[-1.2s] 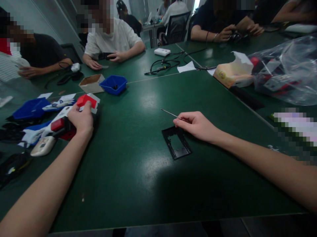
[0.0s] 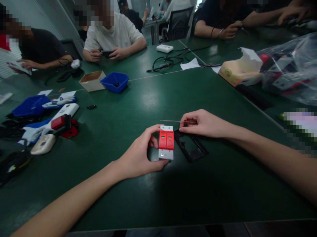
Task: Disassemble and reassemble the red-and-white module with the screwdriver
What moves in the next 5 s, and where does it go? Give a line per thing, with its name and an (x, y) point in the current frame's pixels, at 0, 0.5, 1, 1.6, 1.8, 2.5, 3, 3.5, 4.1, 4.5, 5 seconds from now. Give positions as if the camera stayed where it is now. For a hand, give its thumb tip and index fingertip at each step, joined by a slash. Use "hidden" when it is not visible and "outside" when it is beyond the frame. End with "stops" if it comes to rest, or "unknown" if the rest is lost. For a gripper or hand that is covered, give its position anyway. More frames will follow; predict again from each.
black frame plate: (190, 145) (190, 145) (190, 145) (190, 145) (190, 145) (190, 145) (190, 145) (190, 145) (190, 145) (190, 145) (186, 111)
screwdriver: (182, 122) (183, 120) (185, 116) (182, 123) (182, 123) (181, 121) (182, 121) (180, 122) (182, 124) stops
small black bracket: (92, 107) (119, 115) (141, 121) (154, 135) (152, 136) (154, 139) (154, 139) (154, 139) (154, 139) hidden hidden
left hand: (166, 162)/(164, 128) (115, 112)/(106, 100) (139, 132)/(143, 123) (146, 152)/(156, 140) (142, 153)/(154, 140) (142, 152)/(146, 145) (142, 151)/(146, 147) (147, 151)/(151, 145) (162, 171)/(159, 121) (170, 163)/(167, 127) (169, 166)/(164, 122)
right hand: (179, 131)/(182, 131) (180, 127)/(181, 130) (182, 119)/(181, 122) (184, 122)/(183, 126) (185, 122)/(184, 124) (184, 120)/(181, 123) (185, 118)/(183, 122) (183, 122)/(182, 126) (180, 131)/(180, 128) (182, 124)/(181, 126) (194, 109)/(191, 106)

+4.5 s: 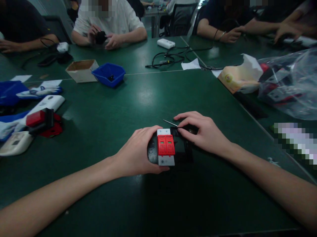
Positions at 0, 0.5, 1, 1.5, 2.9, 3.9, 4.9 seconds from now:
black frame plate: (182, 146) (188, 118) (166, 149) (168, 147) (169, 146) (165, 149) (169, 143)
left hand: (166, 170)/(165, 131) (164, 174)/(162, 126) (168, 172)/(157, 118) (166, 181)/(161, 121) (165, 157)/(167, 133) (160, 157)/(164, 137) (159, 154)/(165, 128)
right hand: (180, 129)/(179, 131) (196, 116)/(193, 111) (178, 164)/(167, 156) (172, 165)/(165, 151) unknown

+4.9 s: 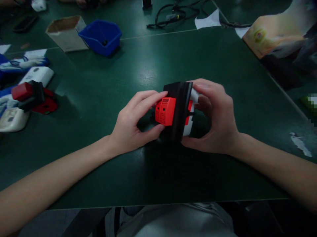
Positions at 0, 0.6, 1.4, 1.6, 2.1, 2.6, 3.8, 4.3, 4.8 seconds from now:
red-and-white module: (175, 112) (166, 109) (131, 99) (136, 99) (149, 102) (153, 105) (155, 103) (155, 105) (157, 107)
black frame plate: (178, 111) (152, 105) (132, 92) (131, 91) (141, 95) (145, 99) (146, 99) stops
small black bracket: hidden hidden hidden hidden (167, 119) (176, 118) (162, 117) stops
left hand: (164, 127)/(172, 95) (170, 143)/(160, 89) (141, 104)/(135, 85) (145, 103)/(138, 84) (160, 110)/(149, 91) (168, 128)/(153, 91) (168, 123)/(153, 92) (167, 123)/(149, 91) (169, 128)/(151, 90)
right hand: (179, 137)/(195, 87) (165, 134)/(151, 109) (154, 133)/(152, 93) (154, 132)/(150, 114) (168, 127)/(169, 124) (182, 103)/(177, 119) (170, 121)/(169, 119) (169, 120)/(165, 115) (169, 121)/(167, 119)

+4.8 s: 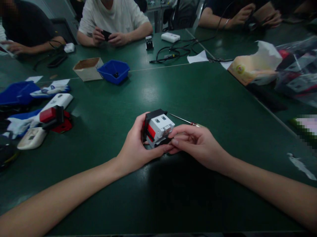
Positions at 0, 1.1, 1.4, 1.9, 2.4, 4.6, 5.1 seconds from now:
red-and-white module: (159, 129) (160, 130) (160, 129) (160, 129) (158, 127) (148, 124) (148, 123)
black frame plate: (151, 123) (152, 124) (152, 123) (152, 123) (151, 123) (142, 121) (141, 121)
screwdriver: (190, 122) (190, 122) (190, 122) (190, 122) (190, 122) (193, 144) (192, 144)
small black bracket: (164, 141) (164, 140) (164, 139) (163, 138) (161, 136) (152, 128) (151, 126)
left hand: (170, 148)/(155, 115) (167, 145)/(157, 117) (166, 144)/(155, 115) (166, 141)/(157, 117) (166, 138)/(158, 117) (157, 126)/(146, 114) (155, 126)/(147, 114)
right hand: (170, 143)/(168, 140) (168, 141)/(170, 137) (169, 141)/(169, 140) (168, 141)/(168, 139) (169, 138)/(167, 138) (200, 161)/(185, 159) (198, 159)/(180, 160)

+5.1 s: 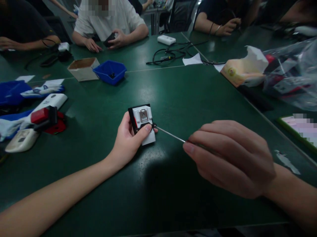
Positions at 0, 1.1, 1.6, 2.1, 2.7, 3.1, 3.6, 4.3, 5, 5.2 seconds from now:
red-and-white module: (144, 123) (144, 124) (143, 123) (143, 124) (143, 123) (143, 124) (143, 123) (153, 127) (155, 130) (156, 129)
black frame plate: (137, 121) (138, 121) (138, 121) (138, 121) (137, 121) (137, 121) (136, 120) (144, 122) (146, 125) (147, 124)
screwdriver: (186, 143) (187, 144) (186, 142) (188, 142) (187, 141) (190, 144) (189, 140) (169, 146) (162, 157) (166, 159)
small black bracket: (148, 126) (147, 128) (146, 127) (147, 128) (146, 128) (148, 130) (148, 129) (157, 137) (159, 141) (158, 141)
left hand: (151, 126)/(144, 115) (154, 126)/(143, 114) (153, 125)/(143, 115) (154, 127)/(144, 114) (154, 127)/(144, 115) (157, 129)/(143, 115) (157, 129)/(143, 115) (163, 139)/(148, 116) (162, 141)/(153, 118) (163, 141)/(154, 118)
right hand: (192, 157)/(175, 158) (196, 157)/(182, 154) (198, 157)/(180, 151) (195, 153)/(184, 150) (193, 151)/(185, 149) (195, 154)/(185, 152) (193, 147)/(188, 149) (175, 151)/(166, 151) (165, 153)/(157, 143) (165, 153)/(157, 141)

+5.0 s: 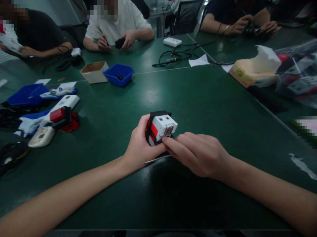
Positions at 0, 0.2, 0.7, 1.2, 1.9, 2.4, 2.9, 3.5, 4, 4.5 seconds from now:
red-and-white module: (163, 129) (163, 128) (165, 129) (163, 128) (163, 130) (163, 130) (160, 129) (154, 124) (155, 125) (157, 125)
black frame plate: (154, 124) (155, 123) (155, 124) (154, 124) (155, 125) (154, 125) (153, 124) (147, 122) stops
screwdriver: (169, 155) (174, 157) (177, 157) (182, 155) (185, 155) (185, 154) (182, 143) (192, 140) hidden hidden
small black bracket: (166, 140) (166, 139) (164, 138) (163, 138) (165, 138) (164, 138) (161, 134) (157, 127) (158, 128) (160, 130)
left hand: (170, 140)/(161, 118) (170, 140)/(162, 118) (171, 142)/(164, 119) (171, 139)/(162, 121) (173, 139)/(163, 120) (172, 141)/(164, 119) (170, 135)/(160, 121) (165, 127)/(154, 118) (165, 127)/(154, 118) (166, 131)/(155, 119)
right hand: (173, 150)/(165, 141) (173, 151)/(165, 140) (174, 148)/(168, 142) (172, 145)/(170, 140) (175, 144)/(175, 144) (175, 143)/(174, 142) (173, 140)/(177, 138) (215, 171)/(193, 161) unknown

